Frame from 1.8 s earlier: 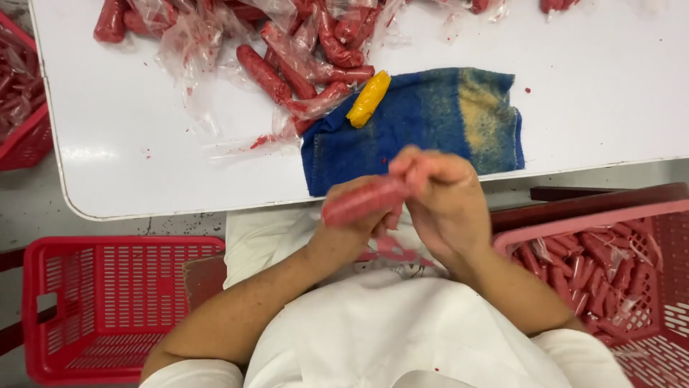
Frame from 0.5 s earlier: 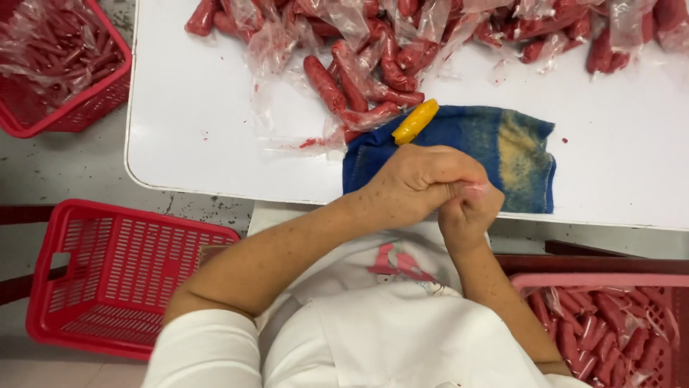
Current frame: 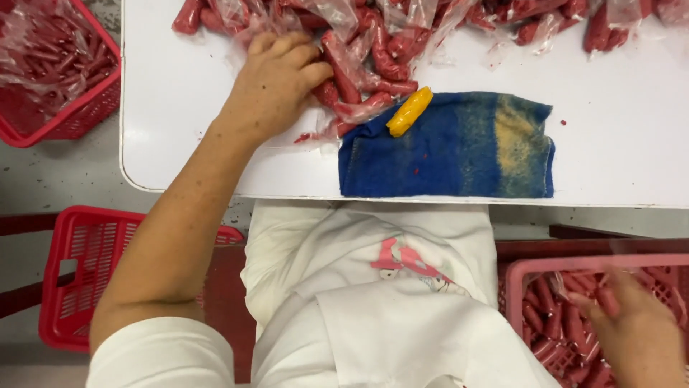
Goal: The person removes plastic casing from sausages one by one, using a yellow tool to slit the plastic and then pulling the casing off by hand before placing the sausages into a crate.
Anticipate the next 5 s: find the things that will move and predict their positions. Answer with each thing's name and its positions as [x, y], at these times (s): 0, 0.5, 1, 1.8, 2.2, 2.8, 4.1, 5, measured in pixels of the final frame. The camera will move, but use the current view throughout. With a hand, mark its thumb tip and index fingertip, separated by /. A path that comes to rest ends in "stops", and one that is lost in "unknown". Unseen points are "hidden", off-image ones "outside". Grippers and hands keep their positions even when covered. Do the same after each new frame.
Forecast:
red sausage in plastic casing: [324, 89] [397, 142] [388, 152] [364, 183] [291, 74] [232, 99] [416, 193] [433, 171]
left hand: [320, 87]/[328, 71] [393, 153]/[384, 165] [404, 163]/[394, 163] [371, 207]/[381, 203] [315, 103]/[329, 6] [256, 113]/[264, 113] [413, 199]/[416, 212] [444, 209]/[429, 166]
right hand: [568, 296]/[610, 264] [486, 89]/[446, 93] [423, 163]/[410, 126] [413, 150]/[421, 129] [341, 95]/[340, 65] outside [405, 189]/[397, 178] [439, 186]/[429, 189]

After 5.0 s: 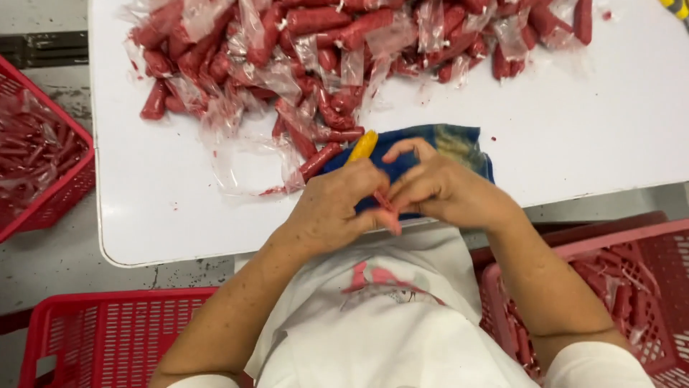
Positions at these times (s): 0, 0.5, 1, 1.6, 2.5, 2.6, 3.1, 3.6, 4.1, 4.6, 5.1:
red sausage in plastic casing: [382, 200] [393, 190] [394, 231] hidden hidden hidden hidden hidden hidden hidden hidden
red sausage in plastic casing: [319, 161] [319, 161] [320, 155] [322, 148] [378, 200] [374, 214] [351, 218] [318, 240] [237, 187] [136, 190] [273, 203]
left hand: [399, 231]/[381, 197] [398, 214]/[383, 189] [374, 127]/[376, 137] [323, 158]/[315, 124] [383, 212]/[373, 210] [388, 221]/[370, 222] [367, 223]/[344, 227] [316, 274]/[339, 259] [258, 191]/[274, 121] [167, 198]/[185, 120] [294, 188]/[300, 140]
right hand: [394, 212]/[385, 216] [392, 186]/[406, 177] [386, 199]/[381, 207] [434, 306]/[416, 274] [490, 171]/[508, 124] [422, 206]/[383, 177] [386, 195]/[381, 208] [347, 184]/[346, 174] [288, 140]/[285, 108] outside [293, 121]/[285, 152]

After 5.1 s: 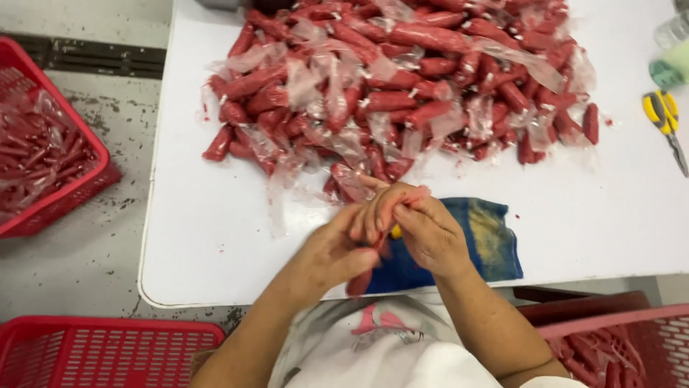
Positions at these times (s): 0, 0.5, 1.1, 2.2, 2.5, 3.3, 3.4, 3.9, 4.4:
red sausage in plastic casing: [363, 275] [433, 223] [470, 239] [466, 266] [451, 267] [397, 287] [403, 246] [417, 284] [431, 262]
left hand: [376, 260]/[379, 213] [440, 184]/[446, 198] [494, 234]/[505, 222] [478, 267]/[493, 268] [442, 323]/[440, 312] [429, 288]/[433, 316] [427, 271]/[433, 287] [436, 317]/[416, 279] [427, 256]/[431, 242]
right hand: [399, 208]/[378, 229] [434, 219]/[422, 232] [466, 225]/[460, 244] [453, 255]/[438, 265] [435, 265]/[424, 278] [439, 276]/[437, 281] [435, 260]/[432, 255] [427, 285]/[421, 294] [417, 258]/[443, 250]

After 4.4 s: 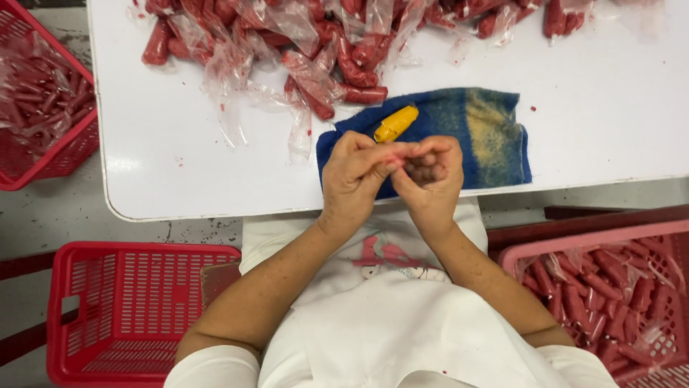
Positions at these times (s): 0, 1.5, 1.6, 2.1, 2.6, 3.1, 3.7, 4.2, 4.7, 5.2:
red sausage in plastic casing: [314, 100] [397, 149] [407, 157] [399, 156] [391, 210] [352, 169] [385, 181] [392, 167] [398, 209] hidden
left hand: [398, 159]/[402, 141] [459, 75]/[465, 60] [468, 79]/[461, 92] [398, 87]/[457, 53] [376, 267]/[375, 276] [392, 180]/[401, 193] [402, 210]/[391, 176] [397, 185]/[373, 158] [387, 173]/[400, 169] [345, 92]/[350, 86]
right hand: [395, 165]/[424, 154] [418, 127]/[424, 153] [419, 132]/[414, 154] [408, 161]/[393, 169] [396, 259]/[384, 268] [401, 151]/[394, 149] [396, 186]/[389, 189] [389, 169]/[400, 155] [394, 209]/[392, 207] [467, 297]/[452, 262]

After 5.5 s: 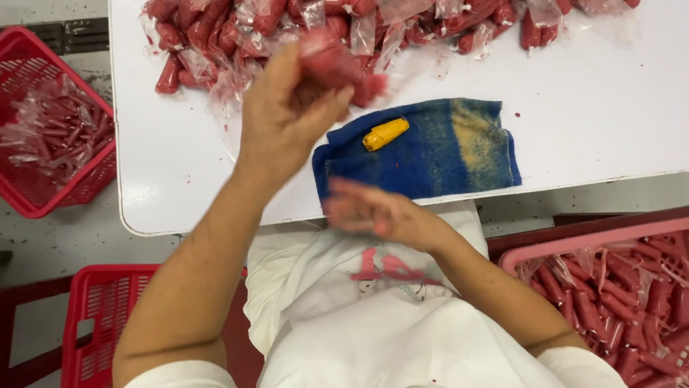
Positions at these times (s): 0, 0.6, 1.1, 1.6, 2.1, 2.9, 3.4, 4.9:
red sausage in plastic casing: [339, 67] [332, 177] [391, 168] [370, 197] [349, 197] [205, 184] [160, 146] [399, 152]
left hand: [349, 89]/[338, 47] [350, 184]/[348, 169] [395, 186]/[388, 184] [389, 209]/[361, 214] [376, 217]/[382, 178] [231, 197]/[289, 127] [211, 181]/[237, 148] [373, 161]/[376, 176]
right hand: [379, 227]/[333, 184] [404, 176]/[389, 104] [513, 134]/[531, 74] [411, 186]/[396, 184] [372, 169]/[365, 171] [361, 150]/[366, 89] outside [407, 159]/[405, 181]

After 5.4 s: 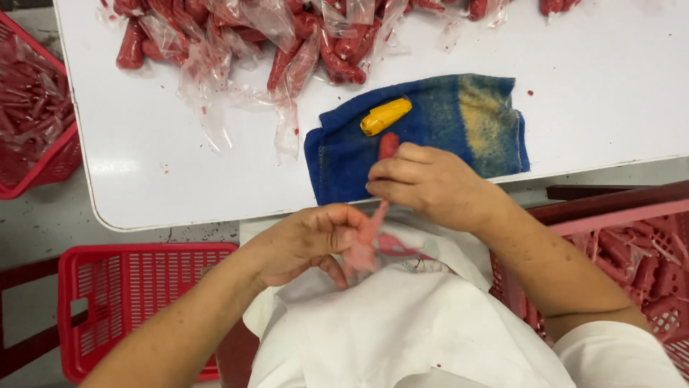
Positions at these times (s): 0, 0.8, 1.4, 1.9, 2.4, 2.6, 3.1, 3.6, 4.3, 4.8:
red sausage in plastic casing: [388, 153] [382, 253] [390, 186] [381, 161] [368, 185] [362, 149] [383, 165] [615, 253] hidden hidden
red sausage in plastic casing: hidden hidden hidden hidden hidden hidden hidden [295, 14] [361, 114] [371, 156]
left hand: [357, 234]/[371, 234] [365, 224]/[373, 218] [386, 157]/[372, 160] [391, 178]/[374, 163] [377, 160]/[377, 152] [340, 109]/[341, 78] [402, 120]/[379, 121] [305, 8]/outside [372, 135]/[362, 130] [353, 61]/[364, 134]
right hand: [380, 200]/[369, 190] [412, 241]/[408, 243] [388, 180]/[383, 185] [387, 163]/[379, 156] [359, 153]/[367, 138] [364, 129]/[353, 129] [379, 137]/[373, 150] [614, 235]/[596, 252] [441, 85]/[394, 41] [384, 155]/[394, 166]

